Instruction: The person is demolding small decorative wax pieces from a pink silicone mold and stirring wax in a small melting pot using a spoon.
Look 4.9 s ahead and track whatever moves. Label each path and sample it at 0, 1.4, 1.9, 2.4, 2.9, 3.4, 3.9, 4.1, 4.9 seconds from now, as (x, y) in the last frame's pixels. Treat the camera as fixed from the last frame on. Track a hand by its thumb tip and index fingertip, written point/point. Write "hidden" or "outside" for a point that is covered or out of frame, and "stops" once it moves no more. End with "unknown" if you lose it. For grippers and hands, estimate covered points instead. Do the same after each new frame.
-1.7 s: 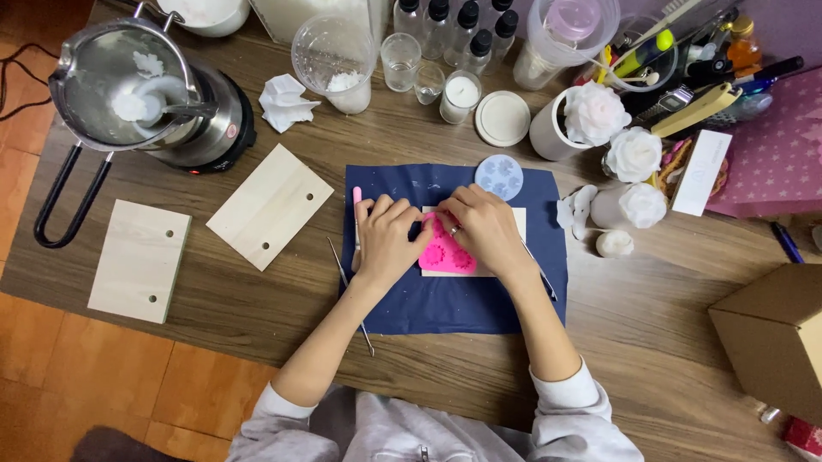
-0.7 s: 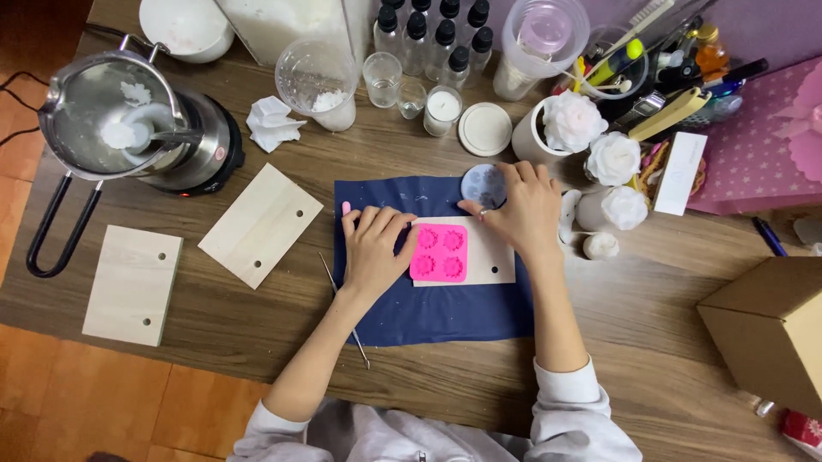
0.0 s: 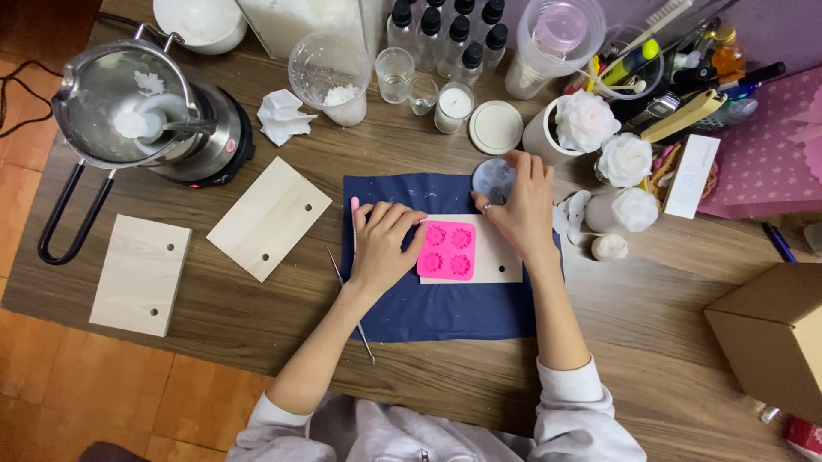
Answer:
round pale blue silicone mold: (493, 181) (423, 237) (425, 233) (420, 217) (423, 225) (427, 230) (426, 225) (428, 224) (433, 230)
left hand: (423, 223)/(425, 221) (417, 233)/(417, 237) (422, 230)/(425, 223) (418, 231)/(410, 210) (426, 239)/(415, 211) (430, 240)/(425, 213) (429, 239)/(424, 214) (431, 238)/(426, 212) (436, 240)/(434, 217)
right hand: (476, 198)/(507, 157) (431, 223)/(428, 213) (437, 220)/(433, 204) (432, 225)/(432, 212) (437, 241)/(447, 233) (442, 247)/(450, 235) (437, 242)/(451, 235) (439, 239)/(451, 235) (444, 241)/(453, 234)

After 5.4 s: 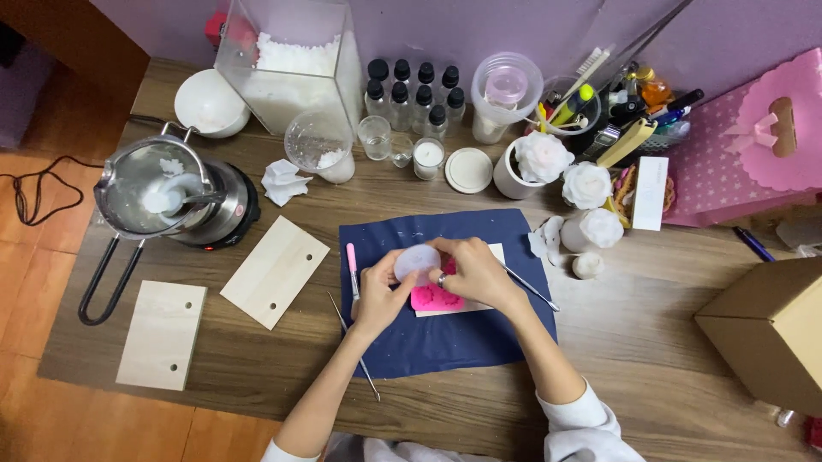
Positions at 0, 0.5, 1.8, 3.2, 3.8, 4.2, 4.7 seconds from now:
round pale blue silicone mold: (417, 264) (406, 249) (400, 260) (408, 273) (397, 263) (400, 269) (405, 266)
left hand: (417, 273)/(417, 254) (405, 269)/(401, 234) (414, 273)/(404, 253) (391, 266)/(407, 283) (369, 262)/(395, 249) (379, 266)/(409, 250) (406, 270)/(399, 286)
right hand: (432, 274)/(426, 253) (416, 283)/(406, 228) (412, 277)/(412, 247) (409, 308)/(407, 251) (414, 279)/(414, 250) (418, 272)/(416, 258) (422, 256)/(425, 253)

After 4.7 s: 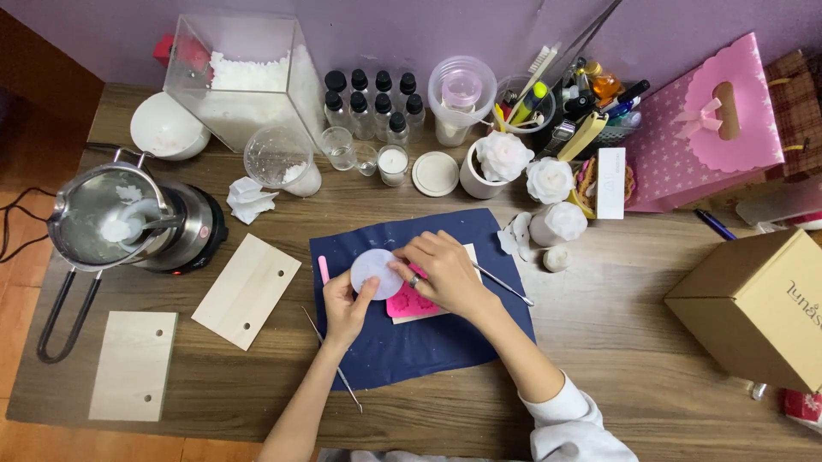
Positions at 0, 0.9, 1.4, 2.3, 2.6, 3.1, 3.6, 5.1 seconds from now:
round pale blue silicone mold: (376, 273) (377, 287) (376, 296) (372, 273) (373, 273) (374, 279) stops
white toothbrush: (530, 85) (530, 85) (530, 85) (530, 85) (547, 104) (483, 254) (459, 317) (552, 123)
left hand: (379, 277)/(373, 293) (375, 282)/(366, 278) (370, 283)/(368, 298) (364, 271)/(353, 263) (364, 271)/(355, 257) (365, 273)/(355, 253) stops
right hand: (392, 262)/(395, 258) (390, 266)/(405, 287) (387, 269)/(415, 299) (545, 112)/(556, 121) (585, 98)/(587, 111) (519, 230)/(517, 233) (519, 284)/(509, 281) (585, 133)/(595, 123)

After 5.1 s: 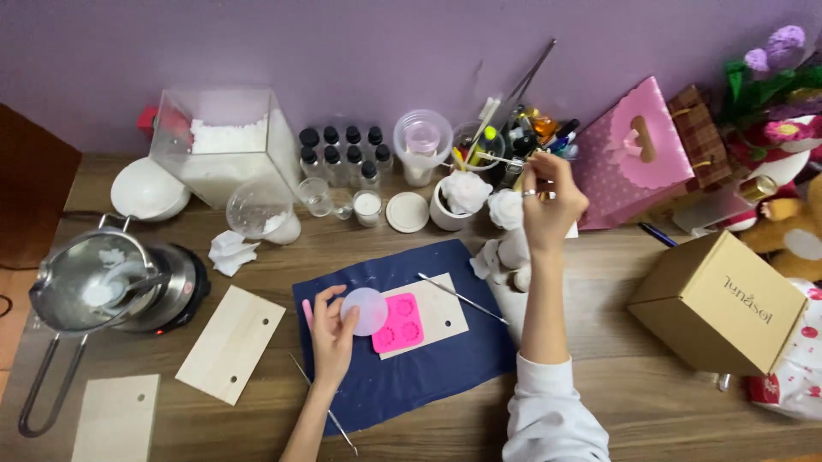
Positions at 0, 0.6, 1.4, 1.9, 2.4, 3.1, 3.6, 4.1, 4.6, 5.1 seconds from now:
round pale blue silicone mold: (363, 311) (360, 309) (349, 315) (351, 325) (352, 333) (344, 314) (353, 323) (370, 341) (334, 328) (340, 307)
white toothbrush: (501, 159) (482, 133) stops
left hand: (354, 308)/(344, 290) (359, 308)/(344, 292) (328, 302)/(350, 288) (351, 313)/(357, 291) (357, 320)/(362, 306) (337, 312)/(359, 303) (356, 314)/(362, 303) (383, 343)/(389, 317) (352, 311)/(350, 301) (139, 365)/(137, 349)
right hand: (529, 165)/(535, 157) (444, 237)/(429, 229) (349, 347)/(339, 289) (353, 349)/(334, 300) (358, 339)/(353, 317) (354, 326)/(346, 295) (358, 347)/(341, 300) (364, 338)/(364, 335) (354, 346)/(336, 314) (337, 302)/(329, 271)

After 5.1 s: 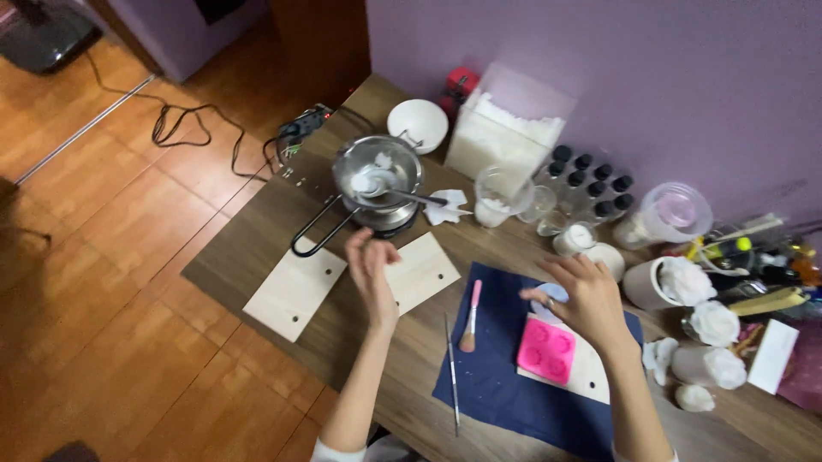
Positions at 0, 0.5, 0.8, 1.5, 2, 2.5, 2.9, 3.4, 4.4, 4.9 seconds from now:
metal spoon: (414, 196) (400, 189) (400, 179) (399, 180) (400, 191) (401, 187) (399, 190) (405, 202) stops
left hand: (379, 244)/(373, 231) (325, 214)/(330, 205) (331, 222)/(334, 210) (336, 227)/(338, 214) stops
right hand: (526, 294)/(534, 265) (424, 184)/(416, 174) (427, 197)/(422, 190) (424, 200)/(423, 198) (422, 207)/(424, 208) (421, 204)/(424, 207) (412, 205)/(420, 209) (421, 213)/(426, 217) (428, 208)/(430, 214) (429, 209)/(430, 214)

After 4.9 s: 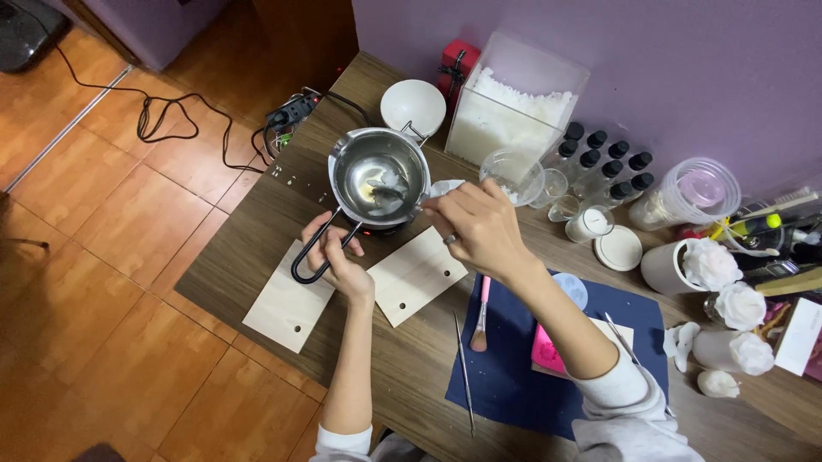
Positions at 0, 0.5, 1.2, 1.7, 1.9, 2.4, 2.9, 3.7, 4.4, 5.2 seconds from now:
metal spoon: (406, 199) (411, 201) (413, 181) (403, 214) (394, 214) (410, 204) (400, 200) (403, 208) (403, 206) (397, 214)
right hand: (428, 206)/(430, 210) (436, 195)/(441, 203) (432, 187)/(435, 192) (421, 216)/(422, 218) (411, 216)/(408, 215) (425, 199)/(426, 202) (423, 198)/(419, 197) (420, 206)/(419, 207) (419, 203)/(416, 206) (410, 216)/(410, 216)

